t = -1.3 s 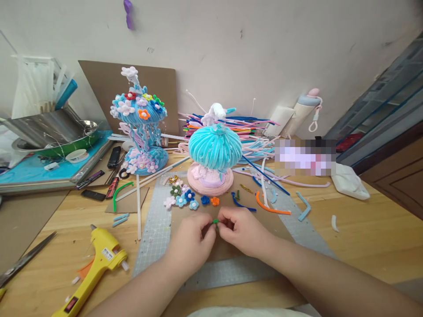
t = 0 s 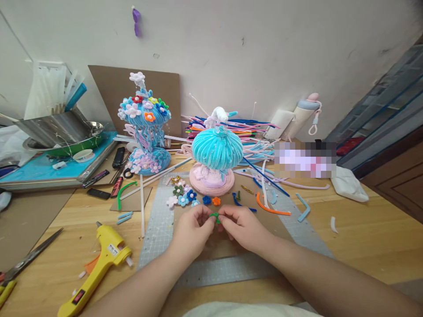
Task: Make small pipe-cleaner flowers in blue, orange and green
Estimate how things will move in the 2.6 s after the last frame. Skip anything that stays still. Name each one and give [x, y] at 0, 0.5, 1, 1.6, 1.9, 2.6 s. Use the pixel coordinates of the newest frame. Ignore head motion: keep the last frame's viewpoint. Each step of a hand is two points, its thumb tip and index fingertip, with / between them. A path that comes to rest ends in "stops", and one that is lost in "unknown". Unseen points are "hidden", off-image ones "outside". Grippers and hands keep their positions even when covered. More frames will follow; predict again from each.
left hand: [217, 217]/[214, 220] [220, 216]/[213, 219] [220, 220]/[216, 231] [223, 224]/[220, 238] [219, 221]/[218, 235] [217, 216]/[212, 218]
right hand: [219, 218]/[220, 227] [217, 221]/[222, 225] [221, 222]/[225, 226] [223, 226]/[227, 232] [220, 224]/[227, 230] [218, 218]/[217, 223]

